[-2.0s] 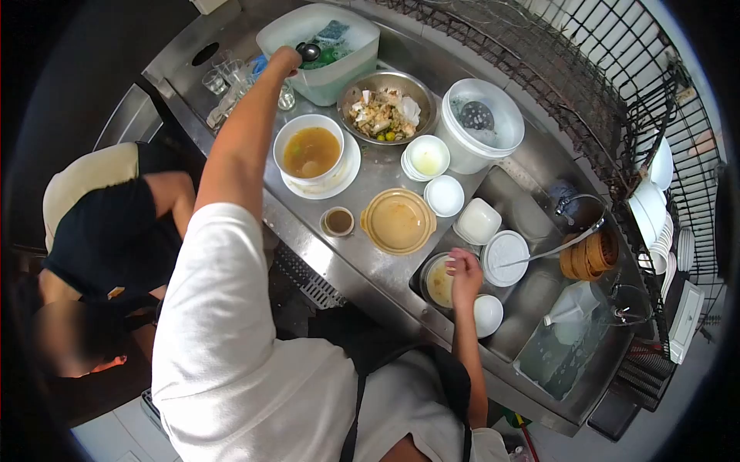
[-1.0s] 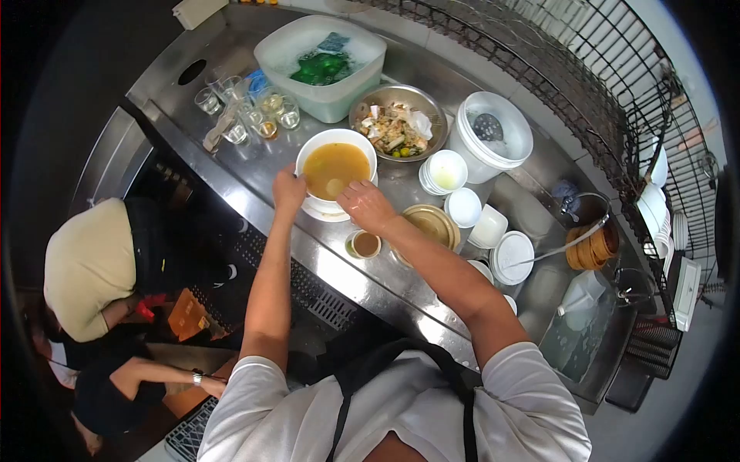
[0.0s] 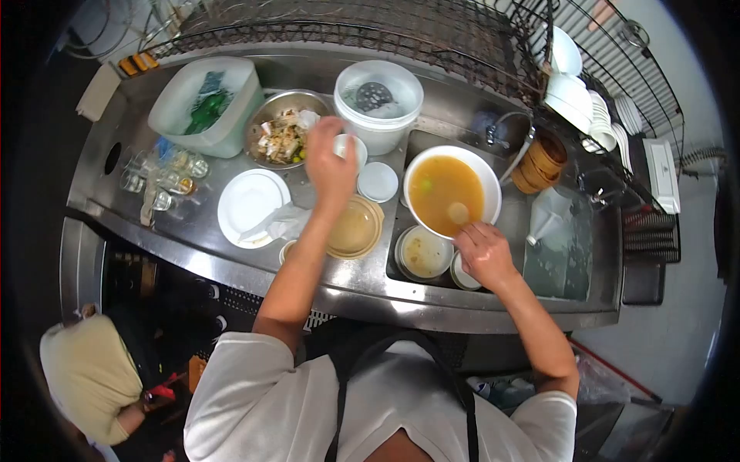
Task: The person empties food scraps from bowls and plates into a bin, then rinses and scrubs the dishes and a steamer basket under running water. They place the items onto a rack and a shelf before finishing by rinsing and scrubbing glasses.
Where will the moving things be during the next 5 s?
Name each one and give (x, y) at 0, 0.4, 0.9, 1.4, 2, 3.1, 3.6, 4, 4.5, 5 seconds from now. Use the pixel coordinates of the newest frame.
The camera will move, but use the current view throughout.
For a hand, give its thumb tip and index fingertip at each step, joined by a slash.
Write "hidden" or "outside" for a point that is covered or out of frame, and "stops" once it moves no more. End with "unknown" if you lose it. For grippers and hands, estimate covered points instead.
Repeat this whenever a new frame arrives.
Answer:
large white soup bowl: (452, 192) (492, 215) (499, 228) (522, 234) (534, 234) (528, 189) (559, 246) (536, 248) (506, 250) (451, 275)
steel strainer bowl: (288, 128) (288, 126) (264, 160) (451, 216) (466, 223) (461, 232) (462, 215) (384, 301) (284, 391) (294, 441)
pile of food scraps: (284, 137) (289, 135) (267, 169) (443, 218) (462, 226) (455, 234) (456, 217) (380, 296) (284, 380) (307, 428)
left hand: (346, 137)/(336, 123) (269, 155)/(270, 156) (229, 201)/(229, 190) (418, 226)/(413, 206) (435, 232)/(428, 217) (423, 233)/(420, 216) (427, 236)/(423, 230) unknown
right hand: (465, 250)/(461, 240) (498, 273)/(497, 262) (510, 279)/(510, 272) (547, 279)/(544, 272) (543, 266)/(534, 265) (562, 235)/(566, 218) (581, 278)/(586, 268) unknown

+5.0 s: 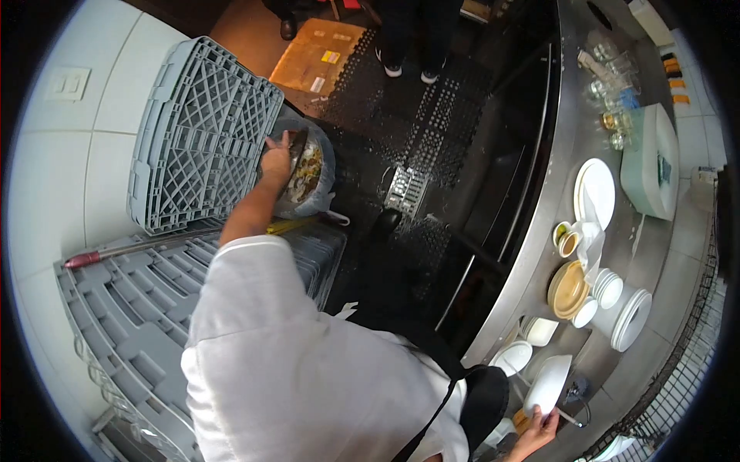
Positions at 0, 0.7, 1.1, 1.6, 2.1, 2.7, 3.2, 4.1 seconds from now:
large white soup bowl: (547, 386) (538, 390) (536, 418) (520, 424) (560, 397) (618, 333) (569, 378) (527, 372)
steel strainer bowl: (294, 156) (288, 167) (312, 172) (642, 221) (633, 243) stops
crumpled translucent wrapper: (591, 246) (591, 246) (591, 246) (591, 246) (591, 246) (598, 207) (590, 200) (405, 179)
left hand: (277, 160)/(283, 130) (282, 181)/(284, 155) (288, 133)/(282, 125) (636, 197)/(629, 188) (630, 231)/(622, 226) (606, 192)/(612, 194) (590, 195)/(599, 190) (414, 182)/(405, 171)
right hand: (539, 409)/(547, 406) (529, 414)/(538, 411) (517, 434)/(525, 433) (502, 432)/(509, 432) (539, 411)/(545, 412) (597, 353)/(605, 353) (555, 383)/(560, 384) (528, 375)/(531, 377)

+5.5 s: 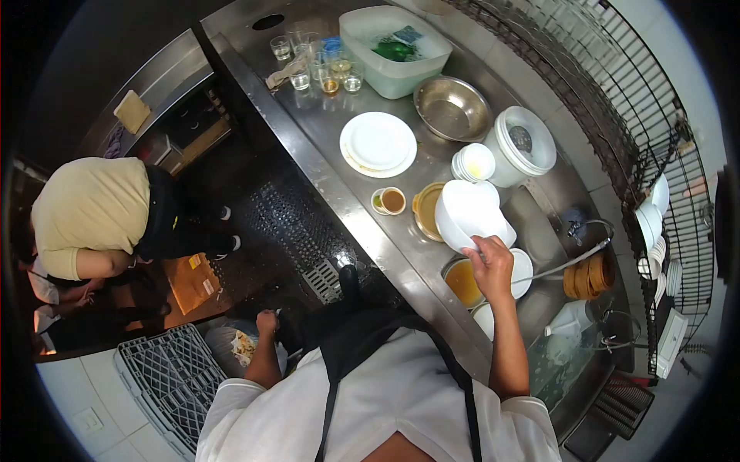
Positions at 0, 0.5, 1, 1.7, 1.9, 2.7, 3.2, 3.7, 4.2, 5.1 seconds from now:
large white soup bowl: (469, 217) (489, 256) (516, 284) (506, 316) (495, 321) stops
crumpled translucent wrapper: hidden hidden (284, 268) (304, 287) (313, 285) (418, 98) (461, 109) stops
small brown-stained sauce cup: (393, 201) (393, 201) (393, 201) (393, 201) (393, 201) (393, 201) (399, 193) (404, 185) (431, 188) hidden
small white condiment cup: (379, 201) (379, 201) hidden hidden hidden hidden hidden (389, 187) (397, 179) (455, 202)
small green limes: (378, 201) hidden hidden hidden hidden hidden hidden hidden hidden (452, 206)
left hand: (272, 311)/(274, 313) (281, 257)/(285, 256) (289, 260)/(291, 258) (323, 281)/(326, 277) (338, 279)/(340, 275) (460, 117)/(438, 98) (372, 187)/(373, 183) (391, 198)/(388, 174) (403, 189)/(396, 159) (445, 176)/(461, 180)
right hand: (469, 250)/(475, 240) (484, 285)/(492, 277) (518, 302)/(523, 295) (497, 320)/(501, 320) (481, 324)/(485, 323) (488, 277)/(489, 278) (392, 208)/(385, 173) (408, 195)/(403, 167) (424, 192)/(431, 160) (455, 212)/(465, 180)

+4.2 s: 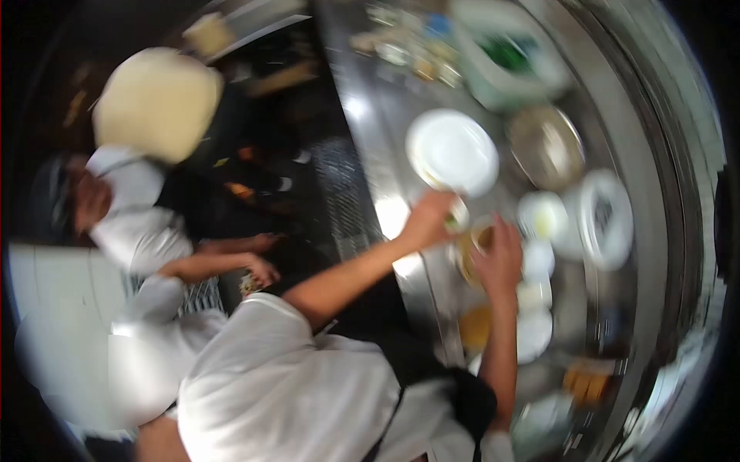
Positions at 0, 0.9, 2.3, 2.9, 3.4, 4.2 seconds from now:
small brown-stained sauce cup: (486, 239) hidden hidden hidden hidden (535, 330)
small white condiment cup: (454, 215) (505, 272) (495, 209) (569, 352) (553, 343) (554, 348)
small green limes: hidden (495, 262) (549, 175) stops
left hand: (456, 230)/(460, 196) (504, 242)/(519, 248) (499, 183)/(507, 199) (577, 336)/(577, 347) (564, 334)/(562, 339) (550, 322)/(550, 332)
right hand: (475, 246)/(498, 215) (496, 283)/(522, 257) (565, 198)/(566, 194) (618, 377)/(619, 369) (566, 343)/(567, 338) (567, 353)/(565, 338)

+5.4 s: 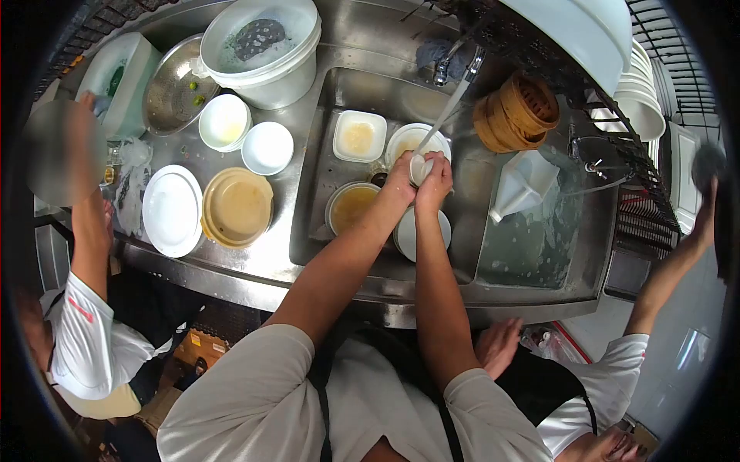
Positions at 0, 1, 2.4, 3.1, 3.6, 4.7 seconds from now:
small white plate: (171, 209) (171, 209) (168, 202) (384, 182) (420, 169) (444, 153)
larger white plate: (175, 211) (175, 211) (171, 204) (361, 174) (352, 187) (404, 168)
left hand: (408, 148)/(421, 149) (417, 135)/(416, 132) (150, 233)/(148, 234) (336, 174)/(336, 166) (331, 183)/(323, 174) (391, 165)/(386, 157)
right hand: (438, 154)/(428, 155) (430, 134)/(418, 130) (221, 240)/(222, 231) (412, 187)/(424, 181) (429, 181)/(426, 182) (446, 159)/(445, 161)

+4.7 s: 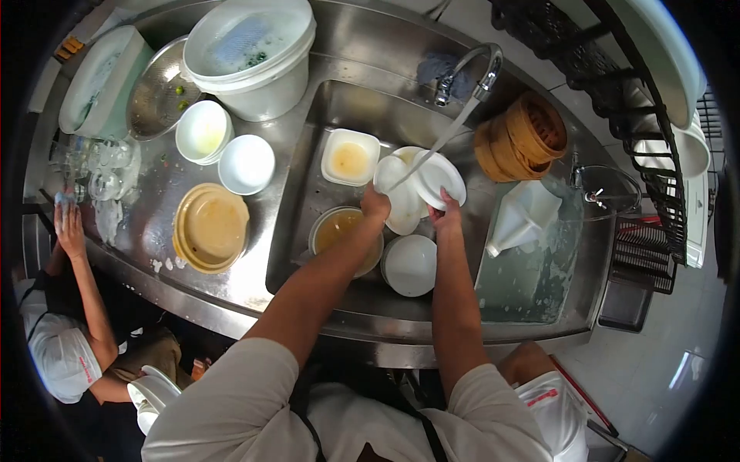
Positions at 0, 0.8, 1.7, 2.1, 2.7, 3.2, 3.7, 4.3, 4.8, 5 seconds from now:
small white plate: (439, 180) (417, 182) stops
tan clay pot: (210, 228) (210, 228) (210, 228) (210, 228) (210, 228) (226, 221) (278, 230) (341, 211) (370, 221) (365, 205)
blue sponge: (240, 43) (240, 43) (240, 43) (240, 43) (240, 43) (224, 37) (246, 239) (337, 210) (325, 171) (305, 195)
left hand: (382, 191)/(378, 182) (406, 155)/(414, 159) (394, 194)/(386, 190) (369, 213)/(362, 211) (332, 249)/(331, 246) (202, 250)/(192, 242) (247, 265)/(241, 228) (312, 231)/(318, 186) (333, 243)/(342, 206) (328, 232)/(334, 194)
right hand: (442, 187)/(441, 189) (412, 179)/(401, 173) (330, 293)/(343, 283) (271, 333)/(277, 325) (220, 65)/(210, 39) (225, 39)/(244, 32) (250, 254)/(259, 219) (359, 219)/(357, 205) (326, 190)/(326, 164) (319, 199)/(318, 178)

